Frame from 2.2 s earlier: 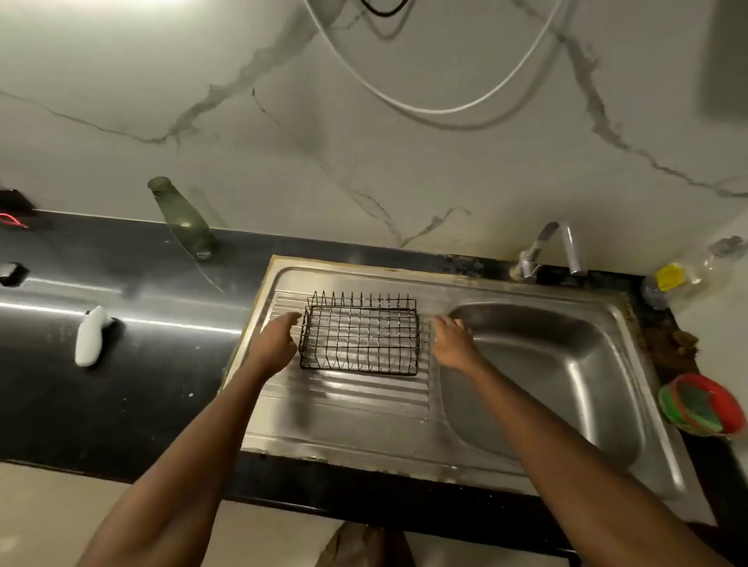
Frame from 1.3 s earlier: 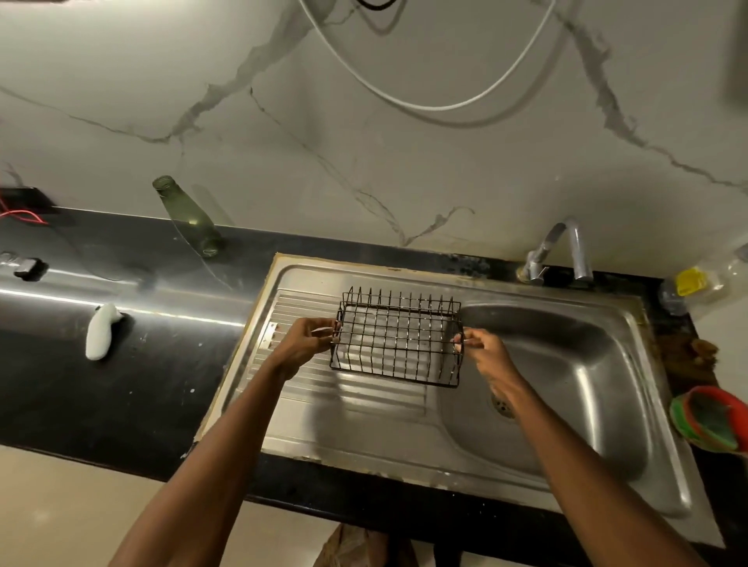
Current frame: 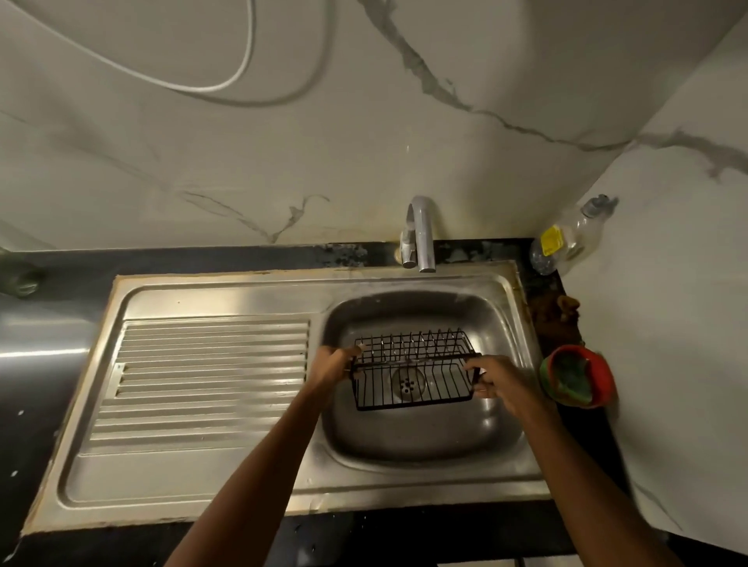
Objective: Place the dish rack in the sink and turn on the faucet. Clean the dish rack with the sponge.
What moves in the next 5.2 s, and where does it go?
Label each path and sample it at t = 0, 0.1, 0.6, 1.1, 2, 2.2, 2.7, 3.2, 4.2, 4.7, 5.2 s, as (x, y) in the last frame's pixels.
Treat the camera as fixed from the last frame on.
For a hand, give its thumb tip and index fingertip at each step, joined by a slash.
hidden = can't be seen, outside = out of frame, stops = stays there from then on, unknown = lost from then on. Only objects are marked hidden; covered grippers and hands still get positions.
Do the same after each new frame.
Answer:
left hand: (363, 347)/(358, 353) (364, 349)/(362, 355) (350, 360)/(353, 360) (355, 356)/(356, 353) (387, 302)/(385, 293) (408, 264)/(405, 254) (401, 253)/(405, 258) (394, 276)/(390, 279) (498, 393)/(507, 390) (546, 400)/(535, 370) (549, 395)/(553, 376)
right hand: (468, 367)/(469, 370) (468, 356)/(466, 366) (464, 360)/(463, 364) (466, 359)/(466, 359) (457, 353)/(459, 349) (435, 344)/(431, 345) (412, 340)/(408, 346) (409, 320)/(410, 320) (567, 367)/(584, 365) (563, 373)/(599, 365) (558, 374)/(571, 362)

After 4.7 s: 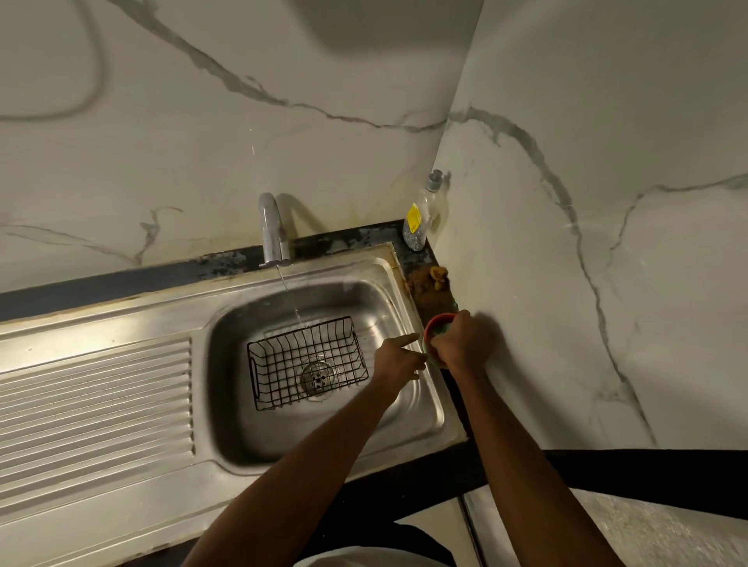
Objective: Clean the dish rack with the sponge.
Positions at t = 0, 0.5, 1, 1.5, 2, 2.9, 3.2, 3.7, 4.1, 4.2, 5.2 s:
black wire dish rack: (306, 362) (306, 362) (306, 362) (306, 362) (313, 355) (310, 347) (299, 352) (285, 366) (282, 364) (283, 364) (288, 328)
green sponge: (438, 332) (434, 340) (429, 319) (360, 334) (362, 339) (370, 331) (358, 337) (332, 347) (326, 349) (324, 347) (260, 339)
left hand: (422, 362)/(413, 338) (423, 357)/(427, 339) (378, 364)/(379, 360) (278, 348)/(292, 351) (260, 334)/(296, 340) (271, 341)/(288, 333) (271, 347)/(282, 331) (269, 374)/(269, 353) (233, 347)/(266, 352) (241, 349)/(267, 355) (236, 331)/(263, 320)
right hand: (433, 334)/(463, 321) (425, 336)/(438, 322) (419, 315)/(428, 298) (354, 328)/(354, 320) (359, 336)/(354, 325) (372, 315)/(359, 323) (358, 329)/(350, 321) (336, 333)/(324, 332) (326, 336)/(319, 329) (320, 336)/(316, 326) (269, 348)/(259, 331)

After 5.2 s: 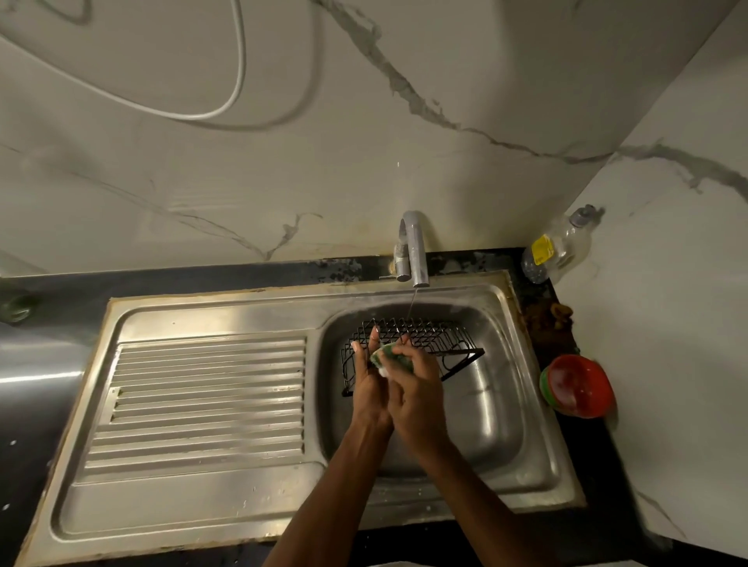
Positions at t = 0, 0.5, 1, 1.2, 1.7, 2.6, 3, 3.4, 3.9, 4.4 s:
black wire dish rack: (411, 348) (415, 342) (424, 346) (423, 347) (423, 346) (439, 346) (427, 347) (427, 348) (417, 346) (429, 364)
green sponge: (389, 357) (414, 353) (413, 347) (415, 342) (413, 349) (413, 339) (396, 336) (407, 337) (442, 333) (398, 344)
left hand: (364, 343)/(386, 336) (366, 342)/(389, 332) (376, 343)/(398, 337) (384, 343)/(404, 335) (392, 340)/(412, 341) (393, 340)/(420, 347) (395, 341)/(411, 345) (409, 357)/(413, 358) (403, 359)/(407, 334) (409, 379)/(411, 363)
right hand: (401, 369)/(393, 350) (420, 362)/(416, 341) (417, 355)/(409, 336) (437, 355)/(426, 330) (421, 361)/(416, 335) (425, 351)/(419, 326) (416, 349)/(405, 326) (423, 346)/(412, 323) (450, 347)/(441, 321) (418, 359)/(406, 341)

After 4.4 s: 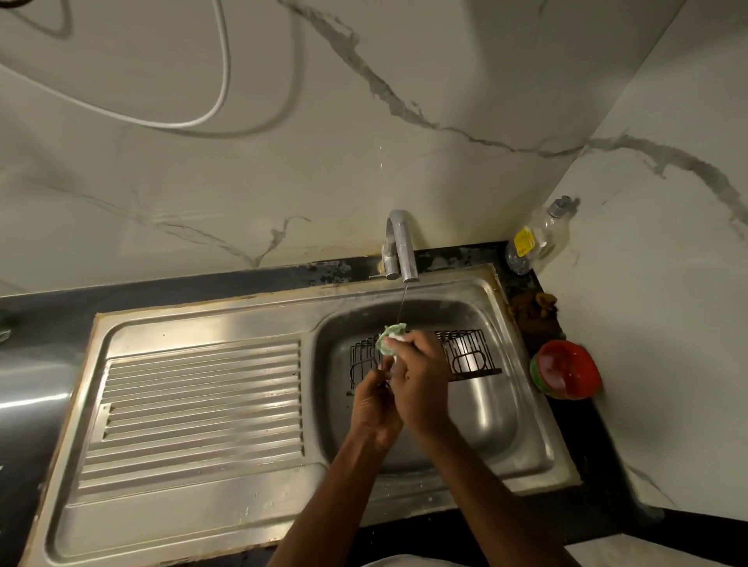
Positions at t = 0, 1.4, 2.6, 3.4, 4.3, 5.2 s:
black wire dish rack: (423, 357) (429, 344) (421, 352) (408, 356) (415, 360) (408, 360)
green sponge: (392, 339) (395, 369) (449, 355) (482, 342) (472, 331) (460, 328)
left hand: (404, 372)/(405, 356) (393, 363)/(402, 347) (367, 371)/(386, 350) (357, 365)/(368, 348) (363, 379)/(383, 358) (363, 376)/(390, 361)
right hand: (412, 351)/(399, 336) (410, 381)/(405, 376) (471, 358)/(461, 348) (489, 352)/(482, 335) (487, 342)/(483, 324) (461, 344)/(456, 323)

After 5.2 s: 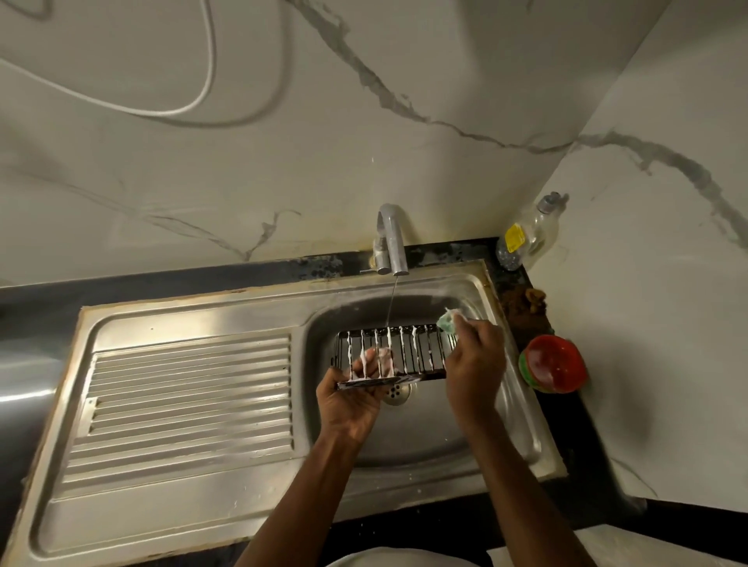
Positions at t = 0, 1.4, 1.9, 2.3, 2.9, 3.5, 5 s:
green sponge: (449, 321) (437, 327) (436, 330) (482, 333) (463, 335) (465, 309) (396, 375)
left hand: (352, 369)/(379, 354) (353, 357)/(371, 344) (347, 362)/(363, 349) (343, 359)/(362, 346) (344, 334)/(358, 337) (394, 331)/(409, 341) (372, 352)/(390, 359)
right hand: (449, 337)/(445, 317) (469, 340)/(461, 313) (449, 343)/(444, 322) (488, 342)/(484, 323) (463, 339)/(456, 322) (473, 318)/(473, 295) (424, 391)/(403, 373)

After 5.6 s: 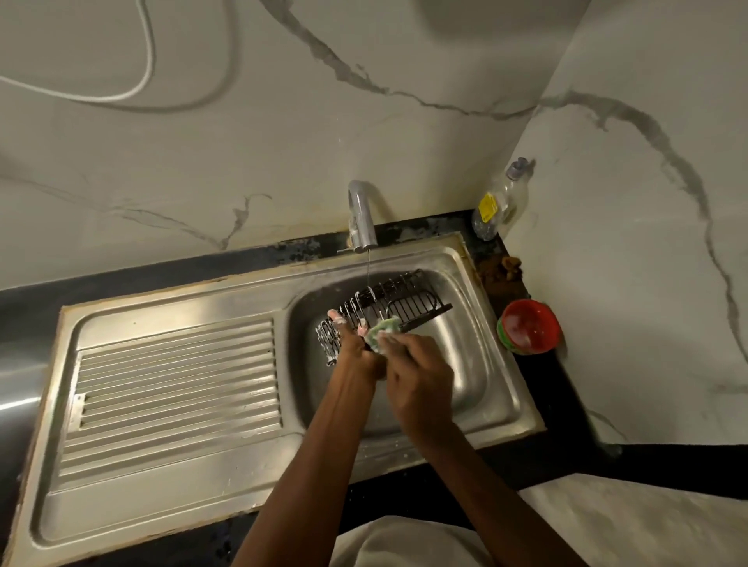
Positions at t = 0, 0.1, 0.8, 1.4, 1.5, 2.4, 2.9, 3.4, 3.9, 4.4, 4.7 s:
black wire dish rack: (381, 313) (385, 312) (369, 307) (360, 322) (363, 325) (371, 326) (383, 313) (381, 313) (375, 323) (378, 314) hidden
green sponge: (382, 332) (386, 335) (363, 337) (378, 304) (404, 276) (407, 295) (369, 326) (384, 347) (433, 304) (445, 297) (383, 367)
left hand: (331, 309)/(375, 328) (333, 309)/(376, 335) (354, 357)/(370, 353) (355, 353)/(351, 339) (378, 356)/(371, 343) (360, 365)/(372, 356) (362, 357)/(371, 349) (362, 356)/(367, 348) (365, 361)/(365, 356) (372, 356)/(366, 348) unknown
right hand: (390, 348)/(385, 338) (401, 341)/(394, 335) (382, 348)/(373, 338) (405, 308)/(396, 290) (418, 291)/(412, 273) (419, 308)/(406, 296) (386, 340)/(373, 328) (421, 336)/(408, 328) (453, 317)/(441, 304) (447, 306)/(449, 297) (396, 370)/(389, 355)

